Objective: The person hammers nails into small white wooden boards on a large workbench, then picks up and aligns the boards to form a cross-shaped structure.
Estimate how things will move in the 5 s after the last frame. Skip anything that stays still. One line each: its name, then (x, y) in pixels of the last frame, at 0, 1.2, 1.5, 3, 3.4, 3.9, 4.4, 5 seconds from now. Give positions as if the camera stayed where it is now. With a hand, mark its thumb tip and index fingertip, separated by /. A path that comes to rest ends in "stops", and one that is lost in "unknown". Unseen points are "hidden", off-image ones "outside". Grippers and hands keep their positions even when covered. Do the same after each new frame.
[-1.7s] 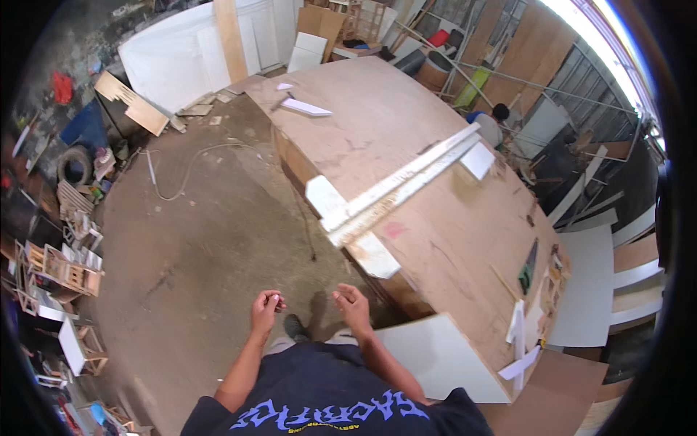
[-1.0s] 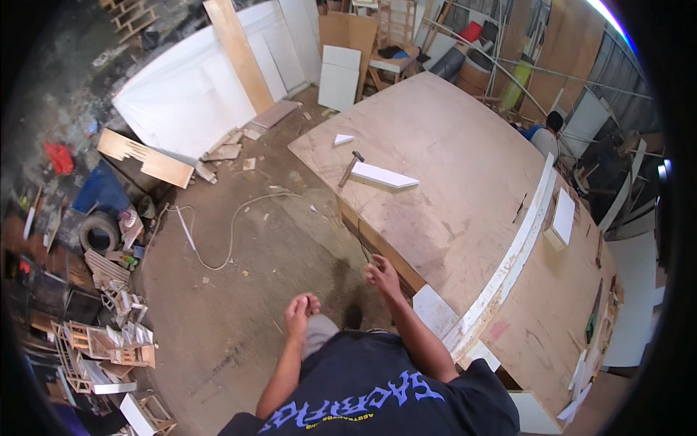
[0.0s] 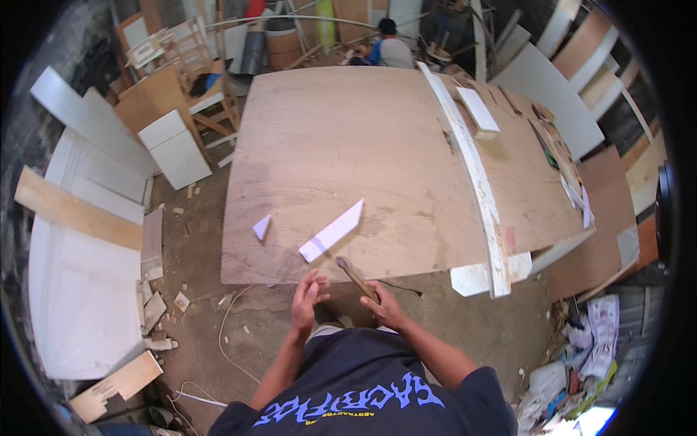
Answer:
hammer with wooden handle: (357, 279) (567, 311) (582, 293) (578, 203) (586, 200) stops
small white rectangular board: (567, 193) (567, 193) (567, 193) (567, 193) (567, 193) (564, 190) (562, 194) (570, 209)
left hand: (311, 285)/(316, 273) (542, 284)/(541, 287) (563, 261)/(562, 263) (561, 212)/(557, 206) (558, 213)/(556, 206) (563, 205)/(557, 196) (561, 212)/(553, 203) (569, 229)/(560, 216)
right hand: (362, 298)/(362, 286) (553, 317)/(552, 319) (569, 296)/(569, 299) (574, 209)/(575, 204) (582, 204)/(583, 203) (585, 206)/(587, 205) stops

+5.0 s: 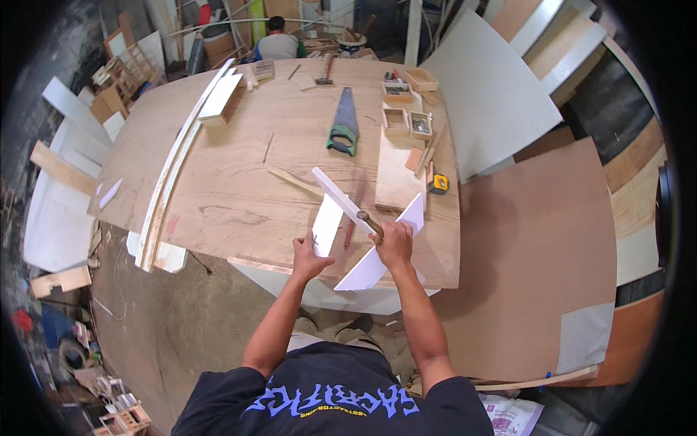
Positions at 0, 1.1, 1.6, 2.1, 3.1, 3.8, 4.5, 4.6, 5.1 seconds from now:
hammer with wooden handle: (371, 223) (136, 259) (111, 223) (106, 207) (122, 169) (111, 201) (110, 189) (112, 185) (113, 183)
white cross-shaped wooden assembly: (372, 233) (126, 263) (104, 226) (100, 208) (119, 166) stops
small white rectangular board: (327, 225) (129, 293) (98, 245) (90, 220) (108, 186) stops
left hand: (331, 261)/(309, 231) (154, 323)/(135, 309) (110, 269)/(101, 257) (97, 239)/(92, 227) (109, 204)/(108, 195) (108, 195)/(109, 195) (110, 189)/(110, 188) stops
right hand: (373, 235)/(380, 235) (140, 267)/(142, 261) (112, 230)/(115, 226) (106, 211)/(107, 208) (122, 168)/(123, 168) (109, 204)/(110, 205) (107, 192)/(110, 191) (109, 190)/(112, 187) (112, 188)/(113, 186)

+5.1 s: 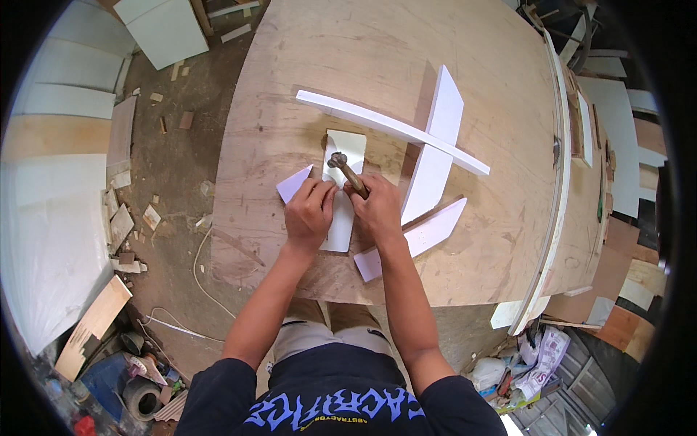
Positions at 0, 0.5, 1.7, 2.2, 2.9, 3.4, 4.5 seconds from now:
hammer with wooden handle: (350, 174) (361, 189) (362, 196) (360, 197) (382, 210) (380, 213) (281, 188)
small white rectangular board: (341, 190) (341, 190) (341, 190) (341, 190) (341, 190) (336, 181) (259, 146)
left hand: (332, 190)/(331, 186) (334, 187)/(329, 187) (335, 186)/(329, 186) (335, 185)/(329, 187) (331, 184)/(328, 183) (351, 224)/(313, 194) (244, 199)/(232, 147)
right hand: (355, 193)/(352, 186) (361, 207)/(366, 184) (356, 216)/(364, 185) (353, 215)/(361, 184) (366, 222)/(378, 213) (364, 228)/(376, 217) (255, 193)/(276, 186)

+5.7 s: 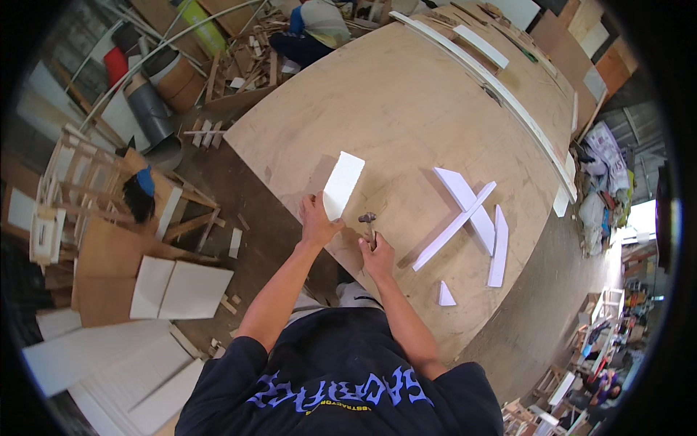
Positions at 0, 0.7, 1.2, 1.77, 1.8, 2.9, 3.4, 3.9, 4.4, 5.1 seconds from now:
hammer with wooden handle: (370, 229) (359, 254) (368, 278) (357, 242) (355, 235) (352, 186) (356, 192) (357, 203) (348, 189) (339, 175)
small metal nail: hidden (313, 185) (313, 185) (313, 185) (313, 185) (336, 177) (336, 178) (335, 170) stops
left hand: (339, 222)/(321, 193) (302, 204)/(304, 189) (307, 248)/(312, 239) (298, 238)/(304, 236) (299, 233)/(305, 232) (333, 179)/(328, 174) (337, 188)/(333, 179) (330, 179)/(330, 173) stops
right hand: (361, 240)/(367, 240) (347, 258)/(354, 256) (355, 282)/(364, 282) (341, 246)/(341, 248) (338, 239)/(338, 242) (340, 188)/(343, 189) (343, 193)/(346, 194) (346, 203)/(346, 206) (341, 194)/(351, 189) (337, 184)/(347, 171)

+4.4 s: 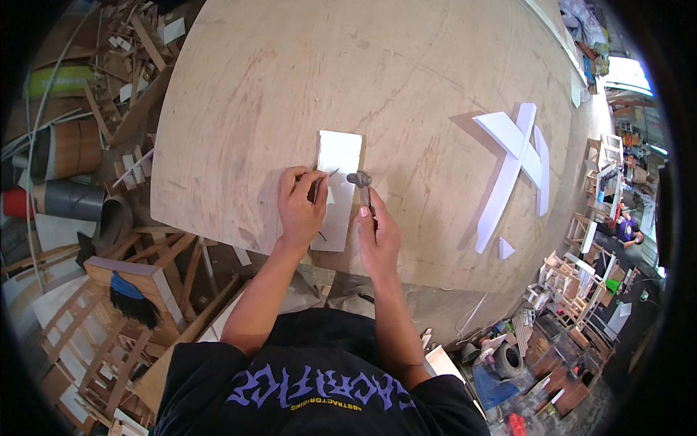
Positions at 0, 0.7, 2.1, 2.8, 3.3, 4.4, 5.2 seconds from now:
hammer with wooden handle: (365, 194) (345, 185) (366, 182) (357, 179) (358, 178) (327, 219) (338, 197)
left hand: (324, 182)/(322, 174) (324, 182)/(323, 175) (327, 182)/(323, 176) (336, 181)/(330, 174) (340, 182)/(331, 174) (322, 235)/(319, 229) (323, 214)/(318, 209)
right hand: (361, 209)/(368, 190) (350, 201)/(355, 174) (364, 199)/(373, 176) (357, 197)/(364, 171) (357, 198)/(362, 171) (337, 233)/(339, 221) (340, 209)/(345, 201)

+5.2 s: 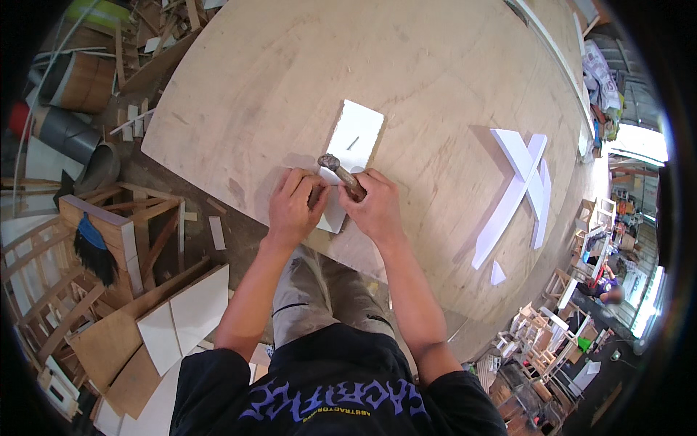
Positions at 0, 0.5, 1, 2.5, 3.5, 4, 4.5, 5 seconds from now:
hammer with wooden handle: (343, 175) (340, 178) (340, 180) (349, 199) (353, 168) (353, 188) (353, 199) (353, 196)
right hand: (343, 189)/(350, 181) (343, 193)/(347, 182) (343, 191)/(347, 183) (354, 219)/(358, 190) (344, 187)/(352, 170) (353, 204)/(359, 179) (356, 216)/(360, 188) (355, 215)/(360, 185)

